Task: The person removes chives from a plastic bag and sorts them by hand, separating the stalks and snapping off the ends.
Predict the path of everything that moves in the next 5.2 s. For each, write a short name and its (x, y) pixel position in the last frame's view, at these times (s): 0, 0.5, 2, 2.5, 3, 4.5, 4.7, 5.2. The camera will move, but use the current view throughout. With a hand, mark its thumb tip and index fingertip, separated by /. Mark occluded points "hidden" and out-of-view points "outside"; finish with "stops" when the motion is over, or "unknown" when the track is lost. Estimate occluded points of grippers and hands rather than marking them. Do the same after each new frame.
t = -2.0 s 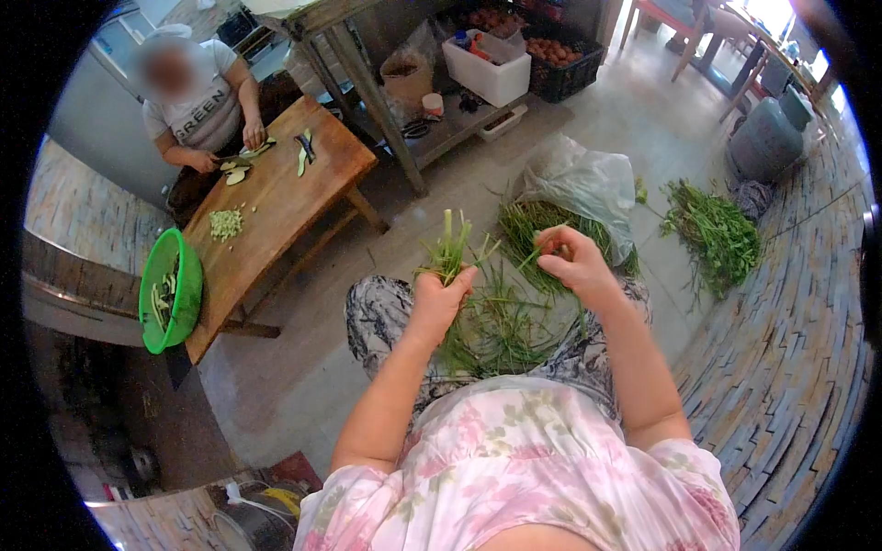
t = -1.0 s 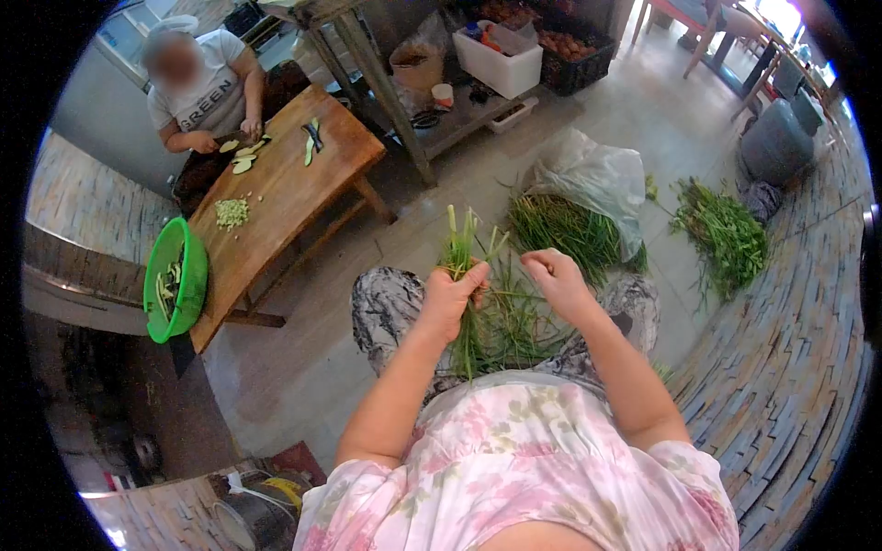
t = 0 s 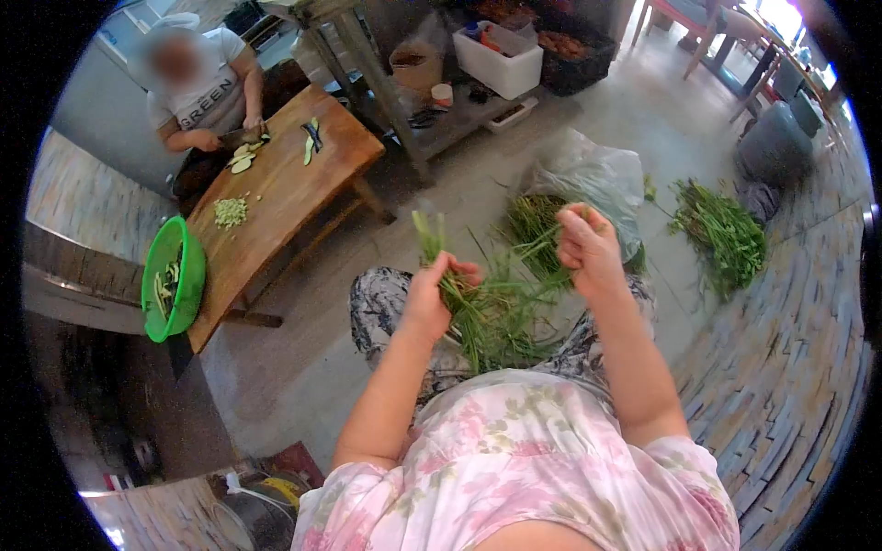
bunch of untrimmed green chives: (452, 282) (413, 270) (473, 257) (403, 246) (490, 262) (478, 280) (416, 277) (432, 271)
small bunch of cleaned chives: (549, 245) (547, 270) (513, 282) (534, 286) (544, 292) (541, 300) (554, 292) (548, 291)
left hand: (440, 254)/(455, 259) (401, 245)/(421, 241) (500, 266)/(495, 264) (433, 245)/(430, 242) (516, 274)/(513, 270) (488, 264)/(497, 270) (414, 249)/(423, 255) (455, 265)/(456, 263)
right hand: (568, 213)/(568, 215) (542, 279)/(551, 271) (503, 257)/(495, 258) (538, 250)/(535, 246) (537, 245)/(532, 247) (525, 237)/(527, 241) (557, 226)/(561, 231) (551, 224)/(556, 235)

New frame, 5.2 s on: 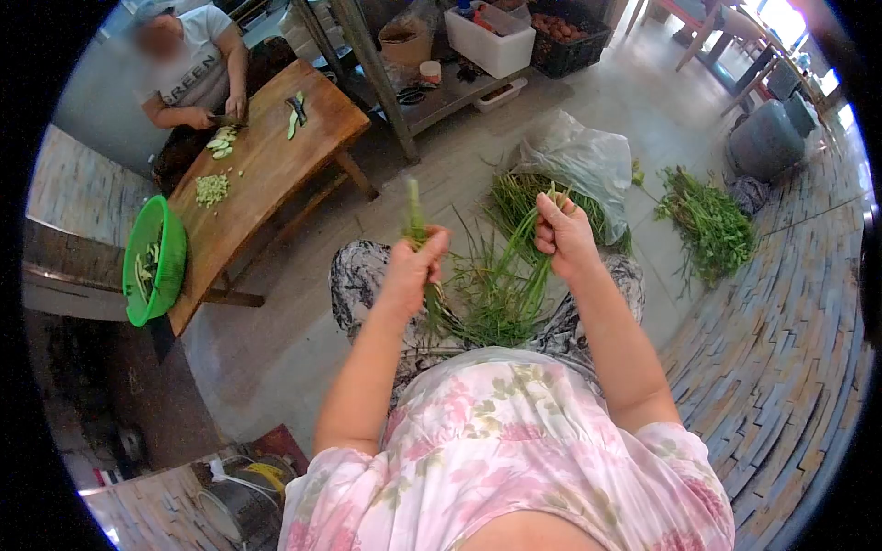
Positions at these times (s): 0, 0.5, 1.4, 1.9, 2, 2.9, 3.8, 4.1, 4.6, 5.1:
bunch of untrimmed green chives: (418, 242) (474, 248) (477, 256) (478, 241) (507, 227) (528, 230) (389, 207) (384, 206) (496, 219) (448, 228)
small bunch of cleaned chives: (537, 264) (543, 263) (536, 274) (555, 261) (575, 251) (569, 274) (577, 289) (579, 291) (541, 274) (538, 238)
left hand: (442, 236)/(443, 234) (495, 261)/(488, 257) (472, 242)/(493, 244) (445, 228)/(455, 238) (449, 239)/(452, 250) (529, 247)/(519, 231) (358, 176)/(362, 174) (351, 177)/(356, 174) (493, 228)/(492, 219) (451, 230)/(448, 220)
right hand: (542, 197)/(546, 208) (550, 191)/(558, 201) (510, 212)/(507, 213) (574, 182)/(576, 187) (610, 173)/(612, 180) (536, 227)/(542, 228) (547, 245)/(551, 245) (550, 242)/(550, 241) (503, 221)/(508, 218) (513, 240)/(520, 242)

